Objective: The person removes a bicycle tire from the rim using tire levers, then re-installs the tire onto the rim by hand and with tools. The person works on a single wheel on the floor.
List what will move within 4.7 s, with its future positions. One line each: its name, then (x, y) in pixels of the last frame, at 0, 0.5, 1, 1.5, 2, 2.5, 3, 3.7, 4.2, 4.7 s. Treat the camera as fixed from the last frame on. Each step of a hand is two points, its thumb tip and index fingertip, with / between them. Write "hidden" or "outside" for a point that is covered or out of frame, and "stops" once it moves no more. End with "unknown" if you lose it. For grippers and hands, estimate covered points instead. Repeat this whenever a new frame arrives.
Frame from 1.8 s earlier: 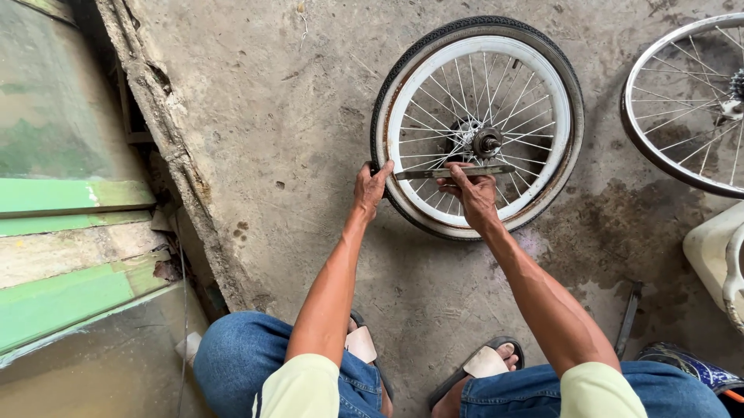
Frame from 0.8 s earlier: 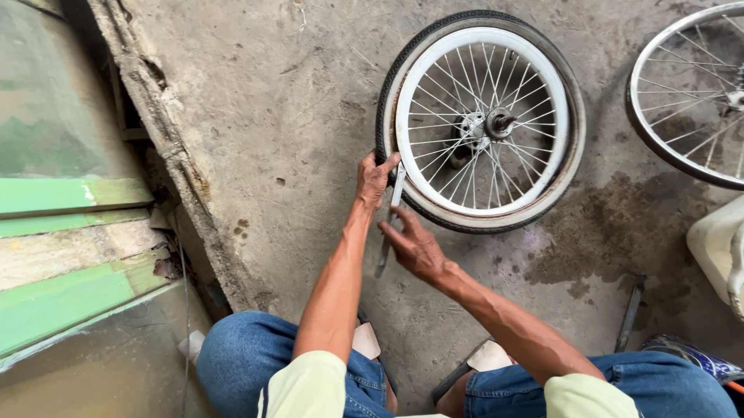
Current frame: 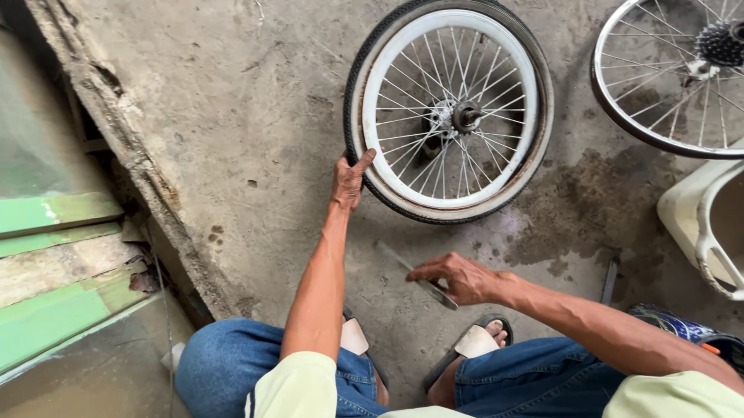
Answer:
flat metal tire lever: (418, 276) (404, 263) (460, 199) (479, 195) (474, 193) (452, 232) (433, 264) (441, 245) (514, 191) (501, 191)
left hand: (375, 152)/(372, 141) (378, 143)/(371, 139) (382, 148)/(374, 140) (380, 153)/(369, 143) (380, 152)/(369, 142) (380, 156)/(369, 146) (384, 149)/(372, 143) (389, 171)/(384, 168) (381, 162)/(379, 160) (381, 162)/(377, 157)
right hand: (429, 285)/(402, 273) (429, 284)/(414, 260) (467, 205)/(465, 200) (468, 198)/(473, 194) (461, 191)/(461, 194) (454, 239)/(446, 215) (425, 254)/(433, 229) (437, 249)/(435, 230) (483, 192)/(495, 195) (470, 200)/(484, 203)

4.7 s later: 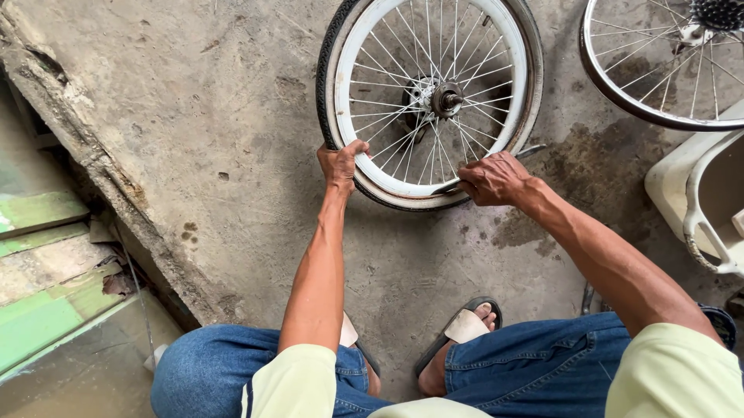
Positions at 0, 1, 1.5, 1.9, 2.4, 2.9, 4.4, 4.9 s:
flat metal tire lever: (488, 171) (454, 215) (432, 233) (468, 237) (510, 157) (502, 183) (571, 155) (504, 178)
left hand: (363, 145)/(359, 140) (364, 144)/(359, 139) (361, 137)/(356, 131) (356, 119)/(345, 109) (374, 155)/(337, 161) (365, 141)/(318, 158) (379, 146)/(352, 134) (403, 172)/(377, 136)
right hand: (457, 181)/(472, 183) (453, 220)/(455, 217) (422, 223)/(428, 212) (457, 226)/(462, 225) (508, 160)/(504, 134) (487, 187)/(484, 179) (529, 162)/(533, 166) (464, 188)/(477, 187)

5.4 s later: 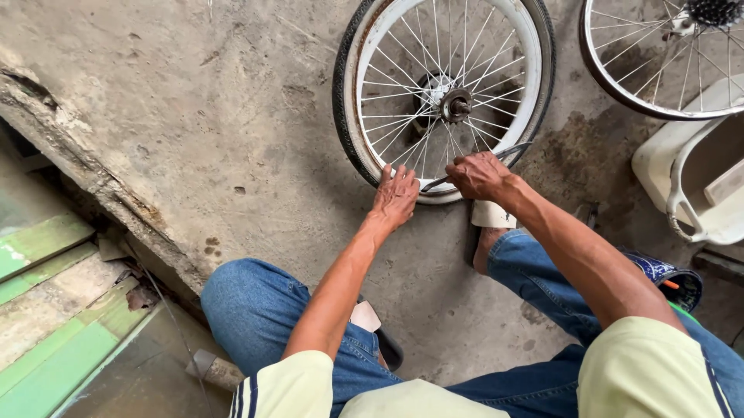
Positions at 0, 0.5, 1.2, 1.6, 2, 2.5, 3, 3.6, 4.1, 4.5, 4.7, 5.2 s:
flat metal tire lever: (477, 166) (443, 205) (403, 239) (413, 235) (403, 240) (417, 158) (395, 85) (399, 104) (322, 117) (315, 97) (319, 105) (384, 154)
left hand: (412, 210)/(414, 184) (391, 168)/(356, 148) (394, 155)/(389, 158) (400, 161)/(394, 159) (400, 167)/(394, 167) (377, 56)/(343, 44) (372, 66)/(352, 51) (362, 27)/(355, 33) (379, 40)/(361, 44) (384, 35)/(378, 29) (386, 36)/(386, 30) (390, 46)/(366, 28)
right hand: (448, 179)/(455, 175) (437, 204)/(440, 205) (408, 212)/(409, 220) (422, 211)/(419, 221) (409, 221)/(407, 229) (404, 137)/(417, 128) (395, 79)/(396, 99) (386, 85)/(381, 88) (336, 83)/(328, 90) (305, 84)/(305, 82) (302, 111)/(312, 106) (388, 153)/(390, 159)

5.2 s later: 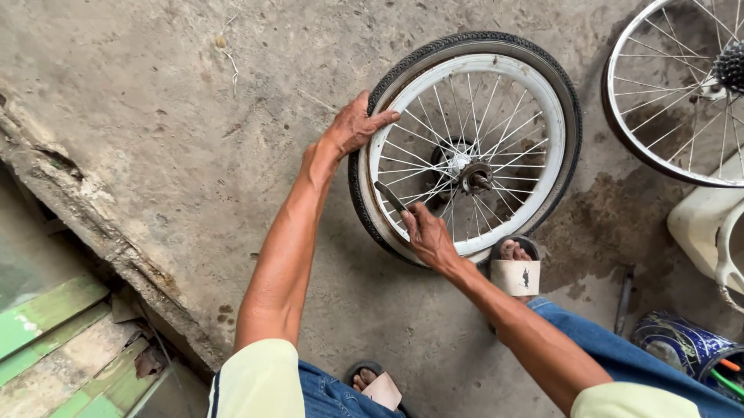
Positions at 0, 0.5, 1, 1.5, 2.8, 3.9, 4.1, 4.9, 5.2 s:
flat metal tire lever: (402, 211) (403, 205) (368, 247) (344, 211) (366, 223) (374, 298) stops
left hand: (408, 112)/(384, 92) (411, 119)/(374, 81) (411, 115)/(384, 96) (405, 101)/(380, 93) (390, 145)/(376, 129) (377, 219)/(384, 212) (379, 219)/(379, 216) (382, 242)/(381, 218) (383, 229)/(387, 219)
right hand: (406, 211)/(408, 216) (401, 204)/(406, 211) (364, 215)/(361, 218) (330, 212)/(330, 218) (371, 234)/(370, 245) (396, 252)/(401, 234) (397, 253)/(400, 235) (394, 255)/(408, 231) (371, 295)/(387, 285)

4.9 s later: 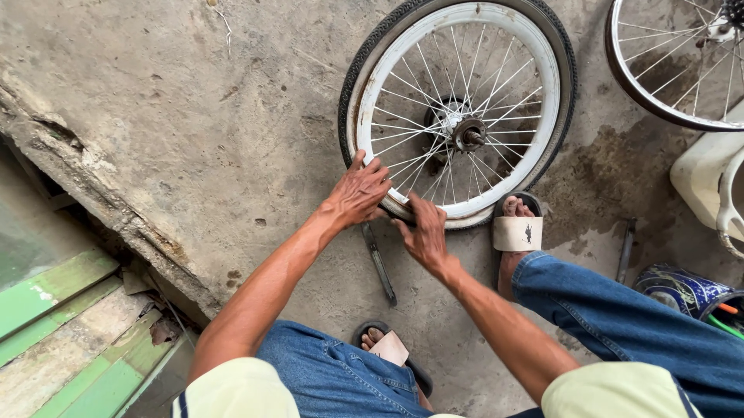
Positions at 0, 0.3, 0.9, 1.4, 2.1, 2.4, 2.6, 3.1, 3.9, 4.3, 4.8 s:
flat metal tire lever: (379, 265) (379, 264) (420, 223) (427, 187) (432, 176) (423, 210) (391, 218) (352, 227) (421, 210) (439, 219) (430, 214)
left hand: (384, 208)/(383, 184) (385, 195)/(388, 185) (367, 148)/(346, 122) (383, 155)/(370, 168) (383, 149)/(359, 147) (371, 89)/(357, 108) (367, 93)/(362, 118) (389, 113)/(374, 120) (381, 118)/(373, 114) (392, 218)/(396, 193) (386, 206)/(392, 196)
right hand: (397, 220)/(410, 195) (375, 262)/(391, 252) (422, 233)/(416, 222) (429, 190)/(433, 185) (418, 177)/(422, 177) (407, 201)/(411, 215) (390, 217)/(383, 225) (347, 225)/(349, 233) (420, 210)/(422, 214) (432, 227)/(434, 212) (417, 228)/(427, 211)

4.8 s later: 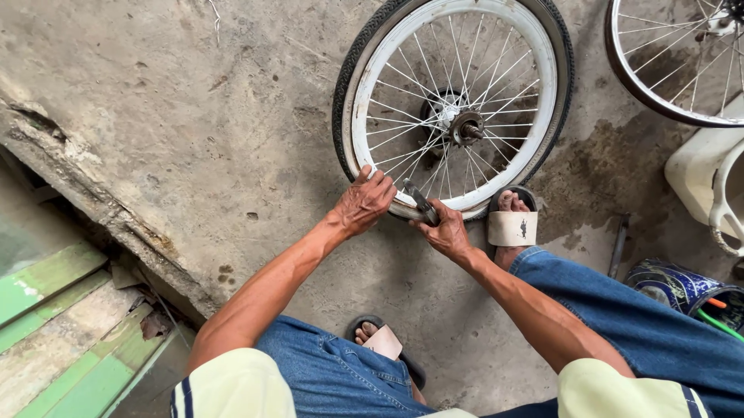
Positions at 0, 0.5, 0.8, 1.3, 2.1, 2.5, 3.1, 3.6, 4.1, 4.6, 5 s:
flat metal tire lever: (425, 208) (422, 208) (418, 203) (442, 202) (451, 196) (424, 213) (446, 188) (463, 189) (449, 195) (422, 209) (427, 220)
left hand: (381, 200)/(387, 190) (381, 201)/(388, 193) (383, 216)/(385, 195) (375, 197)/(377, 182) (378, 182)/(364, 157) (377, 183)/(367, 160) (378, 174)/(350, 160) (377, 211)/(386, 193) (379, 217)/(390, 196) (385, 210)/(386, 182) (365, 138)/(348, 140)
right hand: (412, 222)/(422, 205) (410, 225)/(420, 215) (408, 223)/(420, 219) (439, 203)/(447, 206) (431, 199)/(440, 203) (423, 219)/(420, 214) (421, 192)/(429, 192) (438, 190)/(450, 196) (420, 199)/(432, 201) (417, 211)/(426, 207) (413, 219)/(420, 230)

